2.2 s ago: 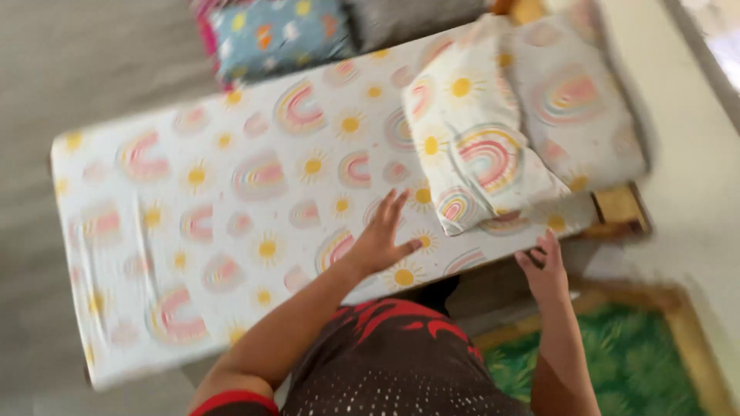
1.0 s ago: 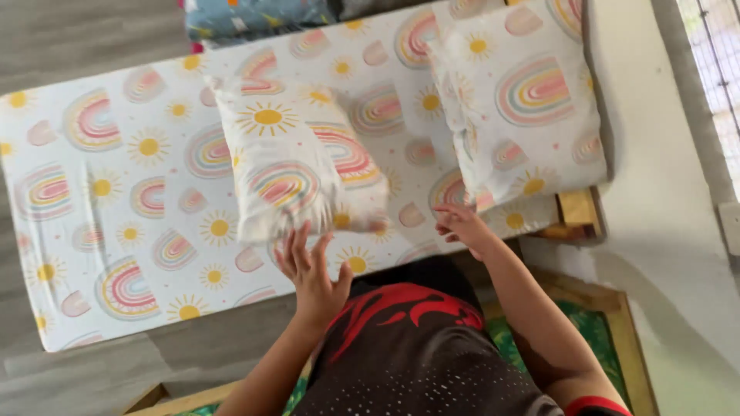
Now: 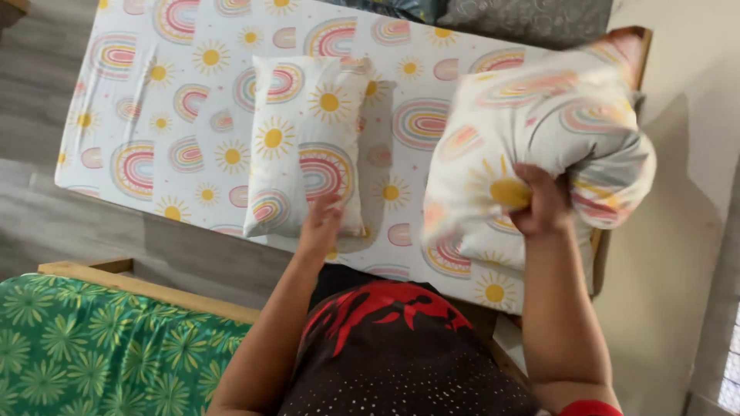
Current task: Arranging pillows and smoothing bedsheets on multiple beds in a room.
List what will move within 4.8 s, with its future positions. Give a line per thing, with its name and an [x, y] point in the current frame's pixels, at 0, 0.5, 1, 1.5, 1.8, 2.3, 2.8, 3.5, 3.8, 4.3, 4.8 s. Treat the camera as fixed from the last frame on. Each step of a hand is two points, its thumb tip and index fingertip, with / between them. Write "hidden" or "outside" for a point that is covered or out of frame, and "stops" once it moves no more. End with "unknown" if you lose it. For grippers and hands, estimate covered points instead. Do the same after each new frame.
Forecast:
white rainbow and sun pillow: [538, 144] [278, 142] [286, 142] [297, 131] [284, 117] [296, 136] [293, 140] [309, 113] [303, 108] [312, 109] [387, 66]
left hand: [337, 207]/[336, 198] [222, 158]/[192, 143] [280, 151]/[270, 135] [284, 131]/[270, 114] [249, 121]/[233, 105] [281, 133]/[273, 119] [221, 136]/[216, 138] [302, 109]/[293, 89] [289, 101]/[283, 83] [216, 105]/[226, 113] [237, 110]/[227, 110]
right hand: [517, 155]/[520, 162] [427, 152]/[444, 134] [300, 148]/[302, 123] [307, 125]/[312, 104] [310, 82]/[322, 64] [331, 91]/[339, 75] [363, 103]/[381, 94] [312, 106]/[325, 80] [314, 94]/[326, 73] [414, 123]/[421, 125] [473, 97]/[466, 101]

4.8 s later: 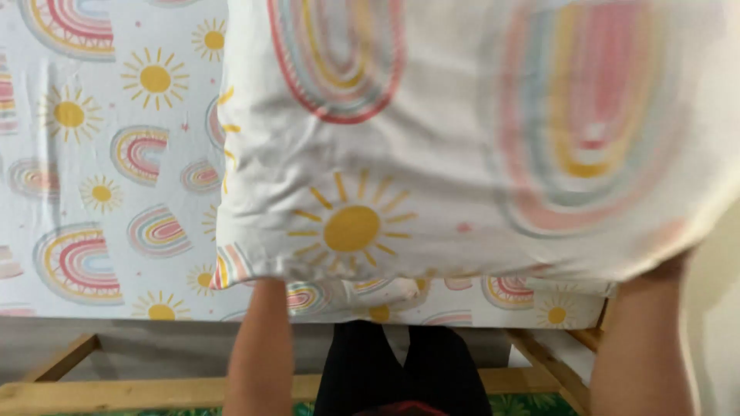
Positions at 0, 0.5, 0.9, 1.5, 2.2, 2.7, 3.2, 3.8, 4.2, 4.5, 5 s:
white rainbow and sun pillow: [347, 295] [163, 215] [190, 251] stops
white rainbow and sun pillow: [486, 116] [432, 153] [421, 142] [400, 147] [338, 167] [328, 199] stops
white rainbow and sun pillow: [606, 190] [606, 190] [606, 190] [606, 190] [617, 198] [507, 227] [514, 219] [540, 228] [552, 215] [536, 215] [582, 206]
left hand: [259, 203]/[234, 195] [187, 205]/[137, 195] [390, 113]/[386, 85] [376, 158]/[376, 133] [387, 215]/[376, 198] [436, 210]/[420, 199] [483, 192]/[480, 164] [471, 202]/[448, 191] [518, 208]/[523, 185] [490, 201]/[494, 175] [571, 139]/[572, 117]
right hand: [622, 165]/[587, 152] [521, 177]/[542, 163] [514, 147]/[528, 131] [504, 230]/[523, 216] [622, 263]/[600, 254] [636, 319]/[655, 313] [571, 233]/[595, 217] [636, 265]/[649, 265] [557, 230]/[572, 211] [592, 232]/[618, 216] [603, 307]/[617, 293]

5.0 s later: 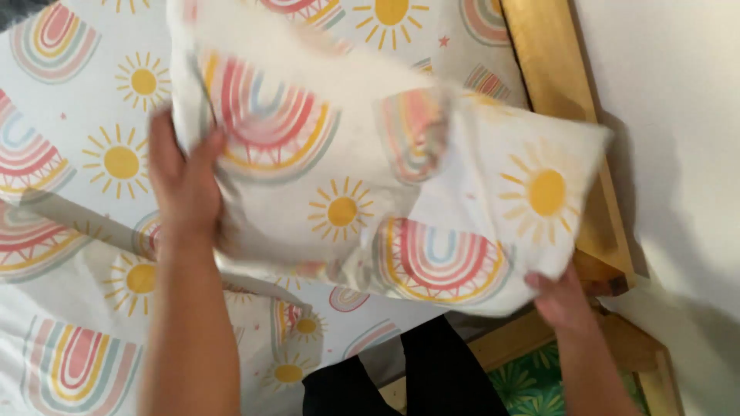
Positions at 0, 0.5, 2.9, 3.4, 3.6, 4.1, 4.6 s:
white rainbow and sun pillow: [98, 324] [98, 324] [98, 324] [125, 333] [111, 340] [184, 256] [468, 91]
white rainbow and sun pillow: [376, 173] [462, 129] [449, 130] [395, 155] stops
left hand: [225, 133]/[194, 106] [365, 50]/[326, 41] [267, 207]/[252, 176] outside outside [174, 395]/[151, 380] [406, 218]/[356, 187]
right hand: [510, 272]/[537, 231] [545, 270]/[540, 260] [517, 211]/[537, 182] [317, 275]/[314, 259] [217, 332]/[229, 283] [415, 285]/[425, 223] [579, 172]/[635, 119]

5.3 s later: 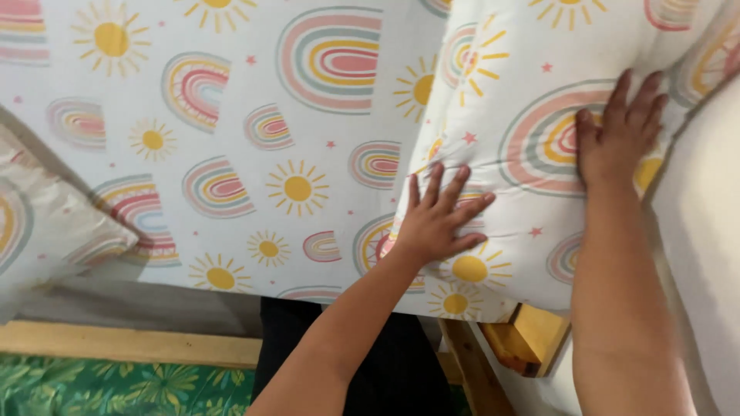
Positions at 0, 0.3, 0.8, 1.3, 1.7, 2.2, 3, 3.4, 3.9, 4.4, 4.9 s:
white rainbow and sun pillow: [40, 225] [40, 225] [5, 215] [63, 182] [11, 204] [598, 182] [585, 162] [595, 155] [607, 164] [599, 153] [599, 153]
white rainbow and sun pillow: [555, 133] [514, 148] [456, 133] stops
left hand: [487, 240]/[489, 195] [449, 236]/[451, 196] [86, 241]/[52, 213] [64, 298]/[3, 312] outside [433, 290]/[431, 211] [468, 233]/[457, 184] [466, 247]/[457, 194] [409, 330]/[414, 289] [22, 371]/[47, 339] outside
right hand: [583, 112]/[628, 75] [594, 146]/[594, 141] [366, 178]/[364, 143] [122, 235]/[144, 171] [44, 222]/[101, 177] [695, 377]/[707, 345] [640, 153]/[682, 114] [681, 59]/outside [571, 300]/[622, 267] [325, 414]/[348, 356] outside

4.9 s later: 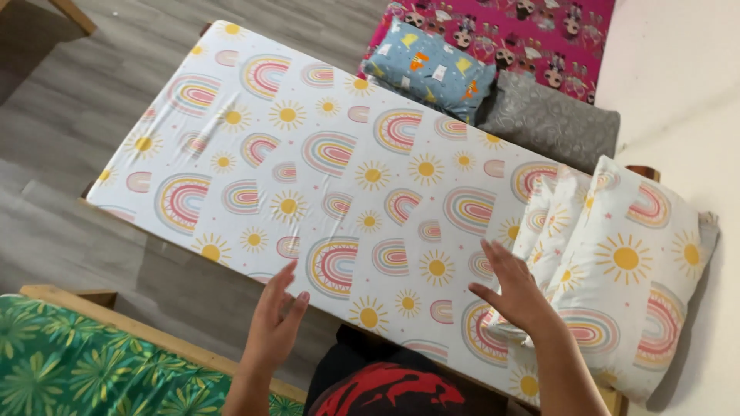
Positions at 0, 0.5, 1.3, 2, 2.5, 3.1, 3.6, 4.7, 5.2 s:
left hand: [304, 295]/[297, 262] [141, 341]/[112, 314] outside outside outside outside outside outside outside
right hand: [471, 287]/[482, 242] [328, 256]/[333, 205] [57, 180]/[45, 129] outside outside outside outside outside outside

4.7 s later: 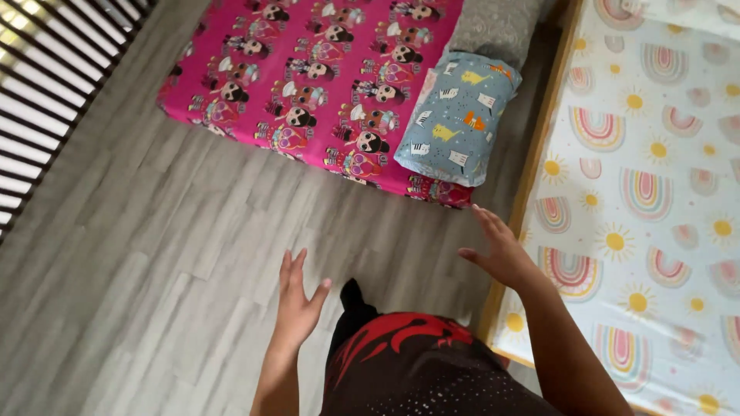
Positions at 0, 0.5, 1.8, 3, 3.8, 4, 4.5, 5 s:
blue cat-print pillow: [460, 116] [460, 116] [462, 89] [392, 62] [391, 80] stops
white coral-print pillow: [425, 90] [425, 90] [425, 90] [425, 90] [448, 122] [442, 125] [442, 129] [446, 120]
left hand: [327, 282]/[304, 251] [373, 120]/[366, 83] [430, 95]/[420, 94] [347, 81]/[345, 77] [437, 151]/[428, 162] [433, 160]/[423, 171] [438, 152]/[428, 159] [443, 144]/[423, 146]
right hand: [461, 252]/[474, 207] [461, 162]/[489, 135] [484, 105]/[495, 100] [420, 82]/[424, 85] [475, 92]/[478, 85] [475, 88]/[476, 85] [472, 96]/[473, 84] [467, 84]/[460, 71]

